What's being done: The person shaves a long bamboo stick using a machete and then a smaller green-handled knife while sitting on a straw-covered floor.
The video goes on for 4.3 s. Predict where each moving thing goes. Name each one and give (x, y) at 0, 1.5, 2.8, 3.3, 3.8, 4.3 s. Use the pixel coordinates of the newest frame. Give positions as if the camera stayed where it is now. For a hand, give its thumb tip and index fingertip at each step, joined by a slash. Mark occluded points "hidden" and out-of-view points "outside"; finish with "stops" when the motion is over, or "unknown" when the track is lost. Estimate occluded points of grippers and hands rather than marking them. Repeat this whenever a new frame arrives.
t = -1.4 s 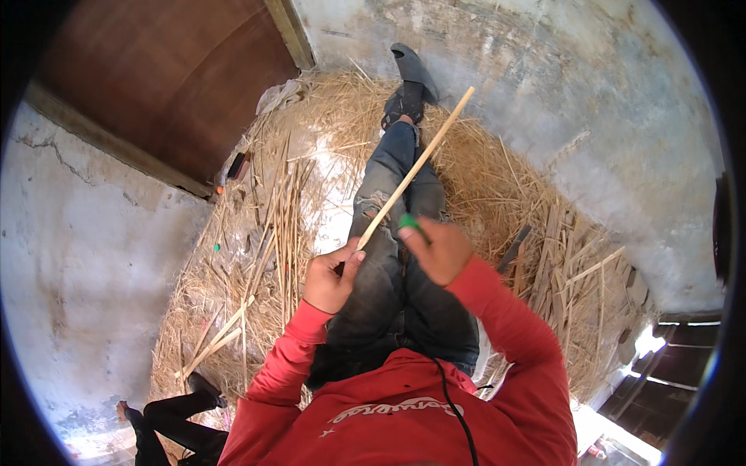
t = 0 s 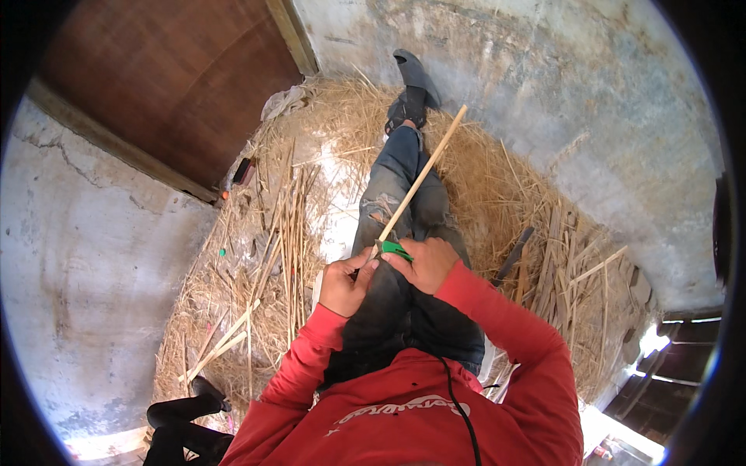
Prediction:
long bamboo stick: (418, 181) (381, 221) (400, 199) (433, 183) (410, 183) (371, 203)
green-handled utility knife: (395, 249) hidden (524, 237) (417, 233) (389, 234) hidden
left hand: (374, 265)/(373, 253) (321, 307)/(322, 301) (341, 281)/(338, 272) (371, 260)/(368, 252) (356, 259)/(354, 254) (317, 283)/(314, 279)
right hand: (392, 258)/(404, 256) (551, 170)/(550, 176) (514, 240)/(530, 245) (411, 242)/(421, 247) (383, 240)/(396, 237) (555, 178)/(550, 197)

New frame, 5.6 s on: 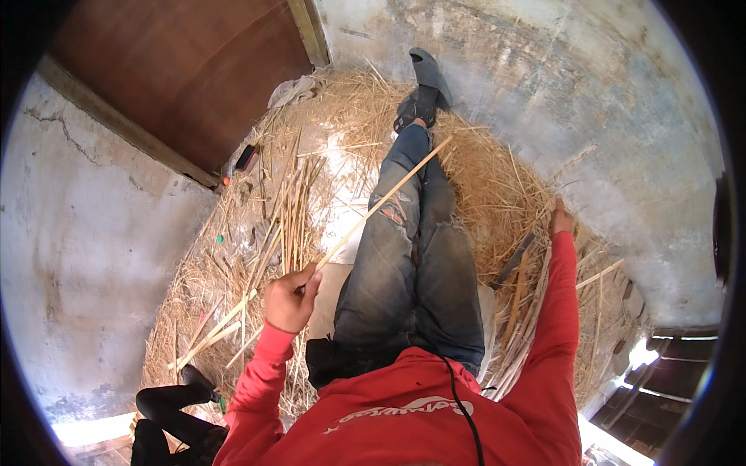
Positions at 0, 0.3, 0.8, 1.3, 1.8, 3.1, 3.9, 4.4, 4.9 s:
long bamboo stick: (382, 202) (426, 185) (434, 174) (423, 153) (431, 183) (426, 174) (370, 204) (394, 176) (409, 176)
green-handled utility knife: hidden hidden hidden (432, 229) (407, 239) (403, 238) (418, 251) (425, 257) (420, 292)
left hand: (316, 275)/(313, 267) (361, 254)/(357, 245) (377, 243)/(371, 234) (375, 241)/(384, 241) (382, 256)/(378, 246) (380, 254)/(385, 260) (326, 287)/(338, 301) (348, 262)/(362, 278) (360, 262)/(373, 279)
right hand: (557, 195)/(549, 216) (474, 207)/(478, 221) (530, 182)/(526, 203) (425, 235)/(429, 240) (400, 248)/(416, 250) (394, 245)/(407, 247) (552, 208)/(549, 229) (415, 275)/(427, 264) (414, 310)/(416, 303)

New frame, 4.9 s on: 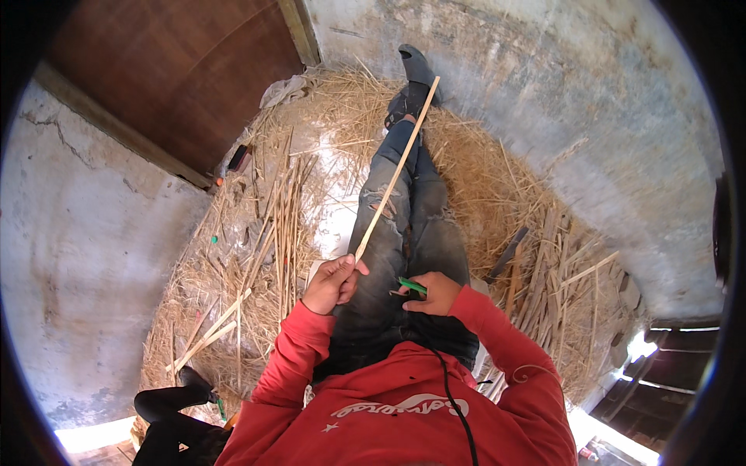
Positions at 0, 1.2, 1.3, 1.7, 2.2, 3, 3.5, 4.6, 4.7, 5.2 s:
long bamboo stick: (397, 170) (419, 168) (430, 169) (413, 197) (387, 177) (425, 195) (412, 208) (375, 218) (369, 208) (403, 185)
green-handled utility knife: (413, 287) (443, 227) (413, 240) (419, 201) (542, 190) (476, 169) (487, 163) hidden hidden (427, 196)
left hand: (350, 257)/(364, 273) (374, 249)/(385, 240) (381, 250)/(392, 241) (361, 268)/(375, 267) (335, 269)/(347, 262) (346, 280)/(359, 278) (354, 279)/(360, 266) (331, 287)/(334, 281) (325, 284)/(329, 278) (355, 263)/(361, 259)
right hand: (407, 304)/(408, 297) (440, 234)/(442, 233) (409, 249)/(422, 250) (419, 214)/(424, 215) (525, 183)/(527, 190) (446, 167)/(443, 178) (464, 151)/(453, 160) (544, 157)/(537, 177) (547, 160)/(537, 180) (421, 206)/(428, 208)

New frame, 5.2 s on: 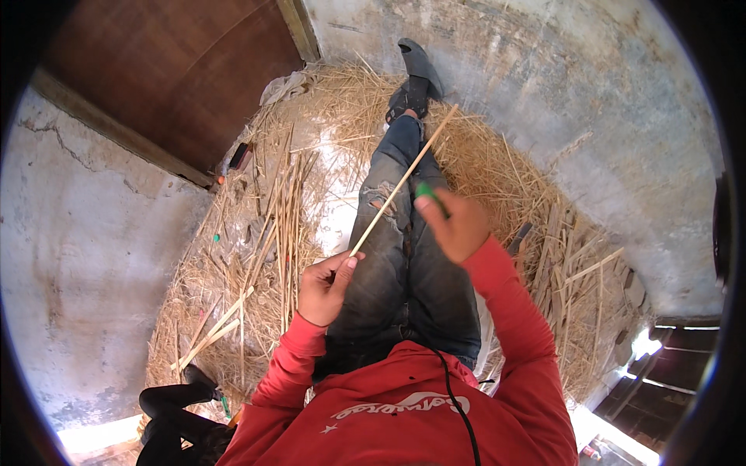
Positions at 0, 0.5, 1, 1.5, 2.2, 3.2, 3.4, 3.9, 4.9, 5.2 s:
long bamboo stick: (402, 182) (396, 226) (410, 202) (365, 214) (404, 231) (422, 220) (412, 223) (394, 240) (385, 240) (405, 223)
green-handled utility knife: (427, 193) (407, 226) (390, 256) (422, 221) (454, 185) (438, 227) (457, 209) (430, 224) (402, 237) (393, 244)
left hand: (354, 262)/(361, 258) (338, 296)/(346, 294) (364, 272)/(369, 264) (325, 293)/(335, 292) (358, 293)/(362, 292) (363, 284)/(373, 286) (364, 283)/(370, 278) (343, 285)/(343, 278) (320, 291)/(324, 284) (346, 275)/(349, 267)
right hand: (420, 204)/(429, 206) (520, 162)/(516, 167) (384, 264)/(403, 265) (537, 188)/(536, 198) (452, 192)/(456, 194) (412, 235)/(416, 234) (429, 216)/(432, 222) (411, 220)/(413, 227) (400, 241)/(402, 248) (394, 248)/(395, 252)

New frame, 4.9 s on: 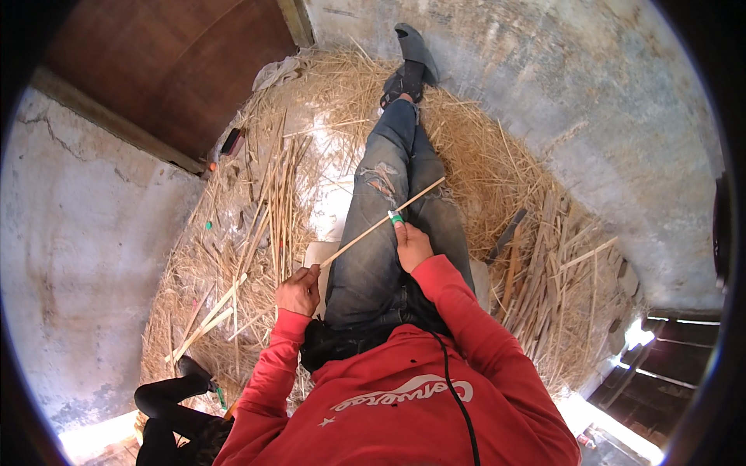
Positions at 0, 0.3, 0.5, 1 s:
long bamboo stick: (381, 223) (401, 205) (403, 203) (393, 213)
green-handled utility knife: (397, 220) (389, 227) (385, 230) (394, 240)
left hand: (315, 276)/(319, 268) (342, 259)/(344, 250) (344, 256)/(346, 248) (317, 274)/(317, 261)
right hand: (396, 224)/(398, 231) (390, 230)/(391, 235) (386, 232)/(388, 239) (394, 229)/(393, 252)

